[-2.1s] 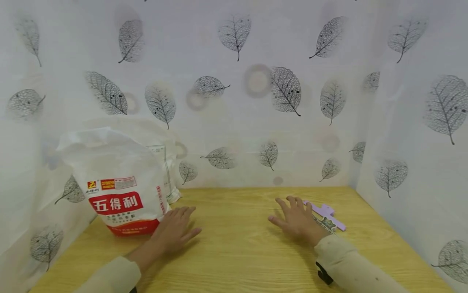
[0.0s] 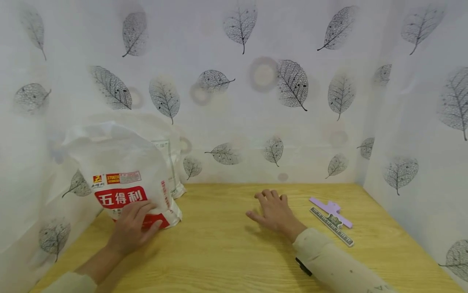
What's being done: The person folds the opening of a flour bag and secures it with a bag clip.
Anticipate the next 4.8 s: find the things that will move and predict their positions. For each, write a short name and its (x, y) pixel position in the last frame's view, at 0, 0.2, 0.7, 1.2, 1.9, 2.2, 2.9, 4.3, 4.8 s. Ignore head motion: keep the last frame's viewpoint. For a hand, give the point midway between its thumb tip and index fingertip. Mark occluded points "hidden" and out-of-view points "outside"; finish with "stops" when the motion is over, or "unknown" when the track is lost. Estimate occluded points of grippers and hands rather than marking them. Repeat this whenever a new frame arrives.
white flour bag with red label: (121, 176) (121, 176) (121, 176) (121, 176) (121, 176) (121, 176) (122, 175) (133, 176) (140, 176)
left hand: (156, 214) (152, 215) (147, 216) (137, 216) (125, 226) (117, 220) (124, 213) (138, 212) (144, 213)
right hand: (250, 205) (248, 207) (242, 207) (239, 207) (237, 208) (234, 209) (225, 210) (220, 210) (216, 210)

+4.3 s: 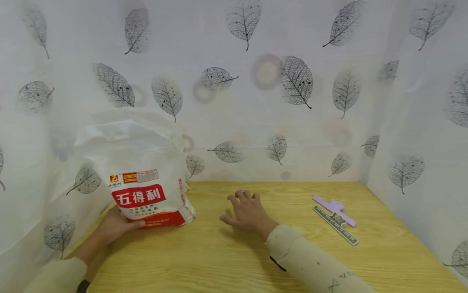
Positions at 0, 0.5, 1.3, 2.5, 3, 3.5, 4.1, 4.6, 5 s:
white flour bag with red label: (137, 174) (144, 174) (157, 174) (179, 175) (179, 175) (180, 176) (187, 175) (194, 174) (199, 174)
left hand: (141, 210) (148, 210) (161, 208) (180, 208) (181, 208) (181, 208) (188, 208) (194, 207) (199, 207)
right hand: (223, 208) (219, 209) (217, 209) (213, 213) (212, 214) (211, 212) (216, 211) (223, 211) (228, 209)

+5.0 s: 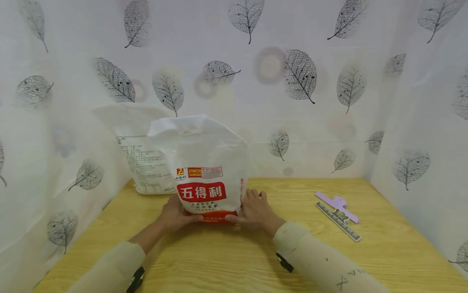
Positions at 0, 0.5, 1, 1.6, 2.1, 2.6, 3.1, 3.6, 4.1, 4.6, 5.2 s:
white flour bag with red label: (201, 170) (206, 170) (211, 170) (216, 170) (222, 169) (226, 170) (231, 170) (237, 170) stops
left hand: (201, 203) (204, 203) (208, 204) (212, 204) (217, 203) (222, 203) (226, 204) (230, 205) (231, 205) (221, 192) (197, 163)
right hand: (230, 206) (233, 204) (237, 204) (242, 203) (246, 203) (251, 204) (255, 204) (260, 205) (263, 205) (266, 197) (277, 172)

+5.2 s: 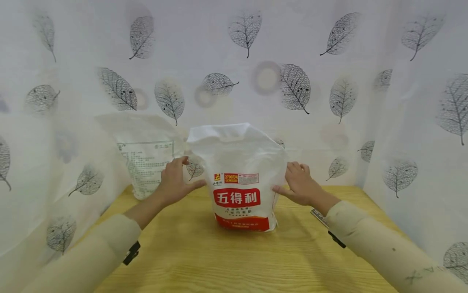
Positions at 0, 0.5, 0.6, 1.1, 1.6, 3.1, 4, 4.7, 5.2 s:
left hand: (197, 169) (195, 140) (197, 136) (214, 126) (218, 132) (228, 147) stops
right hand: (273, 178) (278, 161) (277, 158) (272, 147) (272, 154) (274, 163) (296, 161) (321, 186) (328, 202)

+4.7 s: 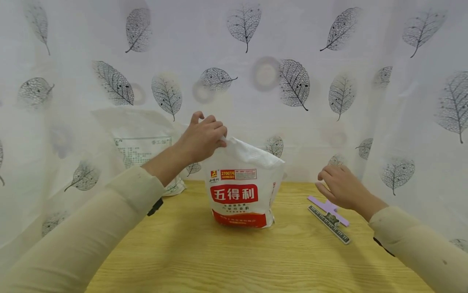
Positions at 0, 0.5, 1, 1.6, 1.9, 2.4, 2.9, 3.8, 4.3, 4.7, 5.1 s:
silver metal bag clip: (330, 224) (330, 224) (330, 224) (330, 224) (330, 224) (329, 223) (325, 222) (322, 215) (318, 202) (315, 190) (315, 182)
left hand: (225, 142) (225, 142) (225, 142) (224, 142) (224, 142) (225, 143) (224, 143) (224, 143) (225, 143) (233, 142) (238, 145)
right hand: (318, 184) (326, 200) (330, 213) (334, 218) (334, 220) (332, 220) (327, 218) (325, 210) (321, 196) (319, 185) (321, 179)

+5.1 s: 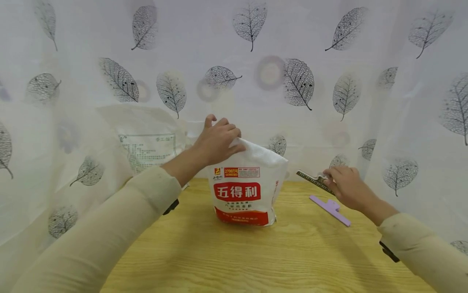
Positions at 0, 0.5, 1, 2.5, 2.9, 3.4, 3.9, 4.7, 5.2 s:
silver metal bag clip: (318, 181) (319, 171) (316, 168) (293, 165) (288, 163) (283, 162) (275, 159) (259, 152) (253, 149)
right hand: (324, 179) (326, 169) (324, 166) (301, 161) (296, 159) (291, 158) (283, 154) (267, 149) (261, 146)

